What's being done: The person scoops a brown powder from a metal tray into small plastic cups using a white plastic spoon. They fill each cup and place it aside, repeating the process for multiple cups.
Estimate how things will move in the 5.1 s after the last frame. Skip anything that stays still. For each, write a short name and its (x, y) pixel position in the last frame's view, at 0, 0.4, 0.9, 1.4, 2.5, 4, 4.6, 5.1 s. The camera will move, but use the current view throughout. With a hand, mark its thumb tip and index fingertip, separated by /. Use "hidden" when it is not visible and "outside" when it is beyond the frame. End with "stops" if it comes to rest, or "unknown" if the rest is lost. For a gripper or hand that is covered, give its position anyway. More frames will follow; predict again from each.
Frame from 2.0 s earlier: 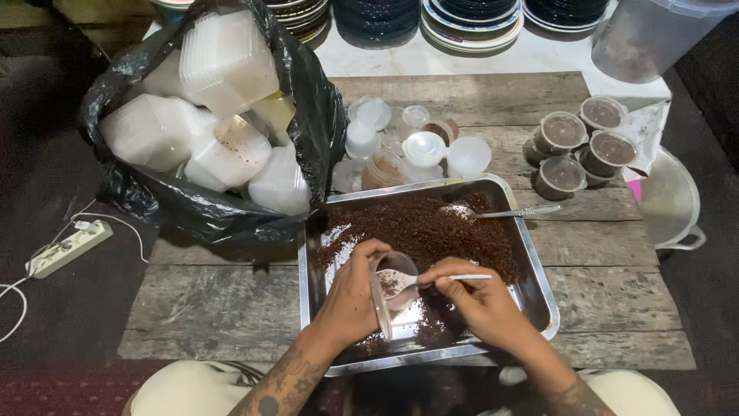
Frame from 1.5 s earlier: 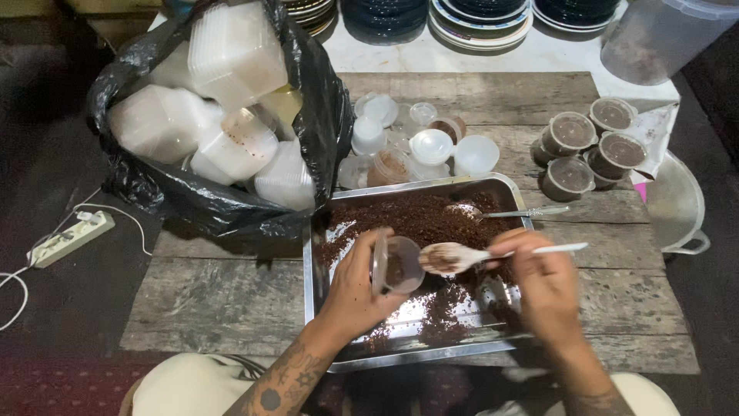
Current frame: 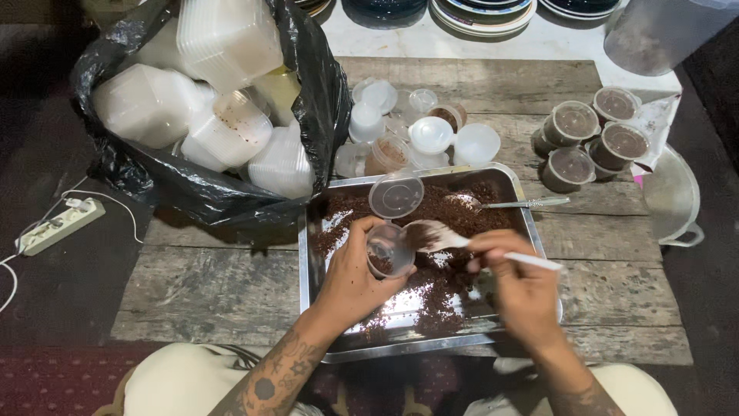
small clear plastic cup with hinged lid: (389, 251) (396, 257) (395, 263) (394, 259) (398, 264) stops
white plastic spoon: (478, 246) (433, 270) (430, 272) (437, 273) (433, 267) (440, 268) stops
left hand: (414, 274)/(390, 227) (415, 281)/(395, 232) (412, 280)/(393, 237) (415, 282)/(394, 233) (417, 281)/(401, 209) (419, 284)/(392, 239) (409, 286)/(413, 211) (420, 288)/(399, 237)
right hand: (490, 252)/(474, 249) (443, 275)/(425, 275) (439, 275)/(421, 278) (452, 285)/(426, 277) (445, 269)/(423, 269) (456, 269)/(433, 272) stops

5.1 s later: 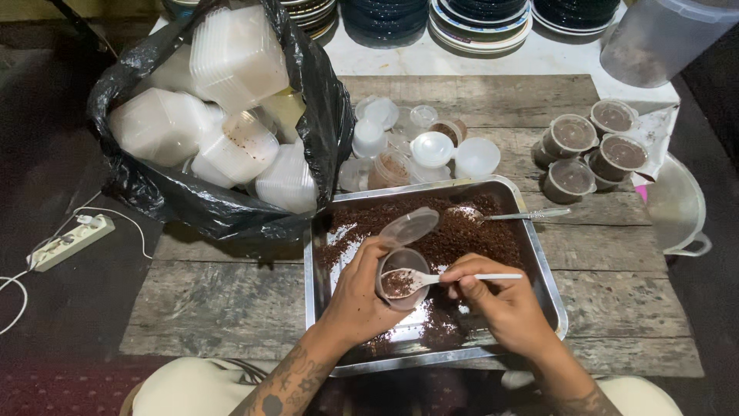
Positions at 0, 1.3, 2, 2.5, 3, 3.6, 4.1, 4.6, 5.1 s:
small clear plastic cup with hinged lid: (403, 278) (401, 277) (370, 250) (378, 254) (393, 258) (398, 270) stops
white plastic spoon: (447, 278) (439, 279) (503, 251) (476, 249) (444, 273) (438, 280) (434, 282) (437, 285) (447, 276)
left hand: (424, 299)/(402, 249) (420, 293)/(398, 248) (403, 259)/(362, 222) (410, 266)/(373, 227) (418, 283)/(390, 235) (417, 291)/(399, 243) (417, 292)/(397, 242) (428, 300)/(398, 231) (423, 297)/(402, 231)
right hand: (461, 280)/(441, 282) (448, 282)/(430, 278) (508, 247)/(495, 247) (483, 246)/(469, 247) (457, 285)/(442, 291) (453, 284)/(432, 284) (443, 289)/(423, 284) (444, 290)/(427, 286) (461, 282)/(440, 280)

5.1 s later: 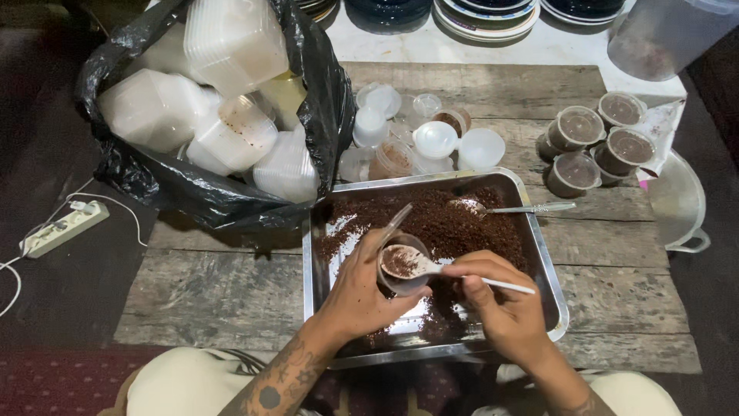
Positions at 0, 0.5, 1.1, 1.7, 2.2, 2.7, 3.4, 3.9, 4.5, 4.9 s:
small clear plastic cup with hinged lid: (403, 263) (402, 265) (403, 263) (404, 268) (389, 249) (394, 250) (388, 244) (392, 242) (390, 249) (393, 251)
white plastic spoon: (453, 272) (453, 276) (450, 276) (446, 277) (563, 235) (479, 262) (485, 247) (470, 257) (472, 256) (512, 239)
left hand: (427, 292)/(407, 225) (425, 285)/(409, 237) (422, 286)/(404, 237) (424, 290)/(395, 243) (406, 270)/(383, 218) (413, 267)/(390, 215) (405, 265)/(377, 215) (409, 264)/(384, 209) (412, 270)/(385, 217) (407, 272)/(388, 218)
right hand: (467, 278)/(445, 275) (466, 285)/(444, 277) (465, 281)/(444, 275) (457, 281)/(435, 280) (566, 237)/(554, 238) (480, 291)/(466, 256) (487, 254)/(472, 246) (462, 259)/(454, 260) (468, 258)/(458, 256) (517, 232)/(499, 235)

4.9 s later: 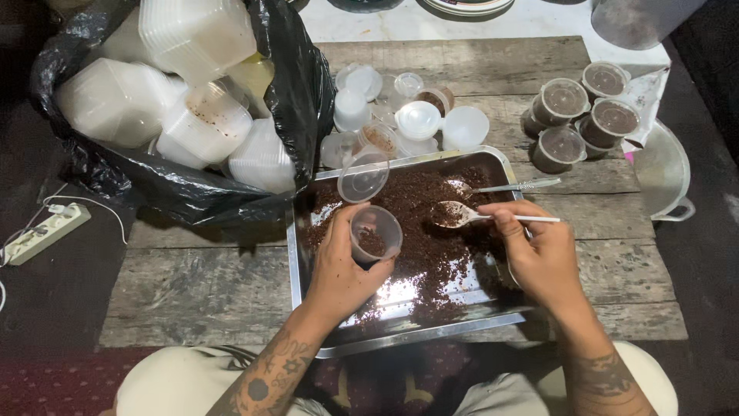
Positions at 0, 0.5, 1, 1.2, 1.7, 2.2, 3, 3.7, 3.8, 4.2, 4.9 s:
small clear plastic cup with hinged lid: (375, 236) (382, 238) (383, 243) (388, 249) (388, 254) (378, 240) (385, 254) (387, 247) stops
white plastic spoon: (494, 216) (449, 242) (437, 253) (438, 250) (433, 251) (425, 255) (423, 258) (435, 251) (426, 255) (426, 256) (447, 245)
left hand: (390, 256)/(368, 203) (403, 262)/(380, 209) (402, 269)/(383, 216) (405, 272)/(393, 222) (409, 273)/(395, 225) (393, 260)/(375, 209) (406, 269)/(386, 229) (409, 268)/(389, 214) stops
right hand: (499, 208)/(481, 213) (458, 254)/(446, 244) (446, 255)/(426, 250) (453, 251)/(430, 247) (443, 249)/(422, 247) (435, 267)/(417, 255) (431, 258)/(411, 255) (450, 251)/(427, 247) (432, 257)/(412, 252) (435, 256)/(414, 253) (465, 245)/(440, 242)

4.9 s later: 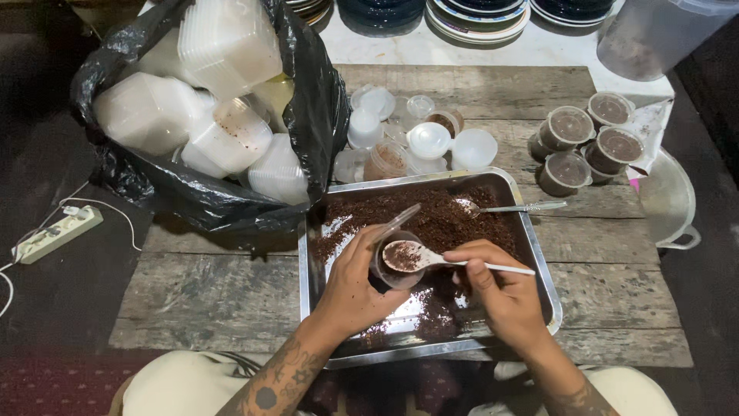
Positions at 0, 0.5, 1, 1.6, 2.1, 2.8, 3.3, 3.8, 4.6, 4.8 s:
small clear plastic cup with hinged lid: (400, 259) (397, 260) (396, 265) (377, 243) (382, 244) (401, 261) (403, 268) (402, 265) (400, 268) (399, 273)
white plastic spoon: (455, 261) (442, 266) (437, 271) (507, 240) (496, 240) (442, 272) (440, 276) (449, 274) (450, 272) (439, 277)
left hand: (416, 281)/(398, 232) (404, 289)/(403, 240) (416, 288)/(394, 240) (386, 269)/(369, 214) (397, 268)/(374, 214) (416, 290)/(399, 234) (417, 292)/(406, 239) (418, 293)/(403, 235) (421, 292)/(404, 240) (422, 294)/(403, 245)
right hand: (472, 262)/(448, 258) (451, 268)/(431, 262) (443, 269)/(423, 266) (530, 230)/(499, 235) (500, 232)/(486, 240) (453, 273)/(432, 271) (451, 278)/(432, 281) (458, 275)/(441, 277) (457, 276)/(436, 274) (447, 276)/(427, 276)

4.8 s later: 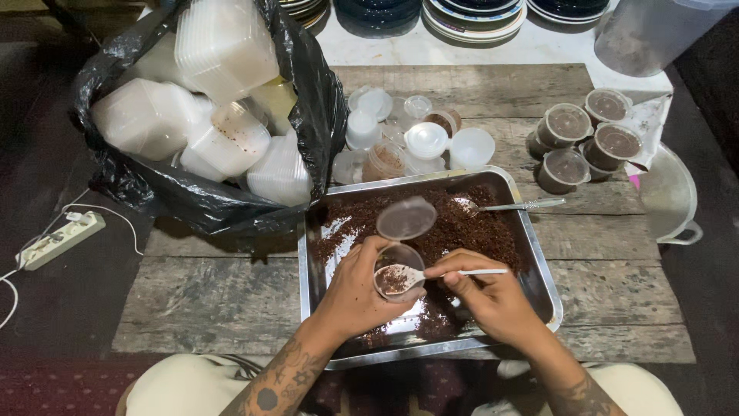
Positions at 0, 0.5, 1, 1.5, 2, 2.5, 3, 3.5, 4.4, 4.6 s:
small clear plastic cup with hinged lid: (398, 272) (399, 265) (398, 263) (401, 265) (388, 255) (390, 255) (404, 267) (396, 261) (402, 266) (402, 266)
white plastic spoon: (438, 275) (437, 269) (449, 263) (443, 268) (474, 258) (502, 238) (502, 241) (451, 271) stops
left hand: (421, 293)/(402, 244) (414, 285)/(401, 236) (417, 289)/(396, 230) (414, 288)/(394, 216) (409, 274)/(384, 225) (413, 277)/(385, 225) (430, 300)/(404, 239) (421, 289)/(403, 251) (425, 296)/(403, 235) (425, 297)/(392, 211)
right hand: (446, 274)/(426, 275) (444, 269)/(426, 269) (463, 259)/(442, 261) (450, 265)/(430, 265) (477, 252)/(469, 257) (516, 223)/(494, 235) (530, 231)/(496, 236) (464, 280)/(441, 275) (460, 270)/(438, 274) (463, 265)/(438, 271)

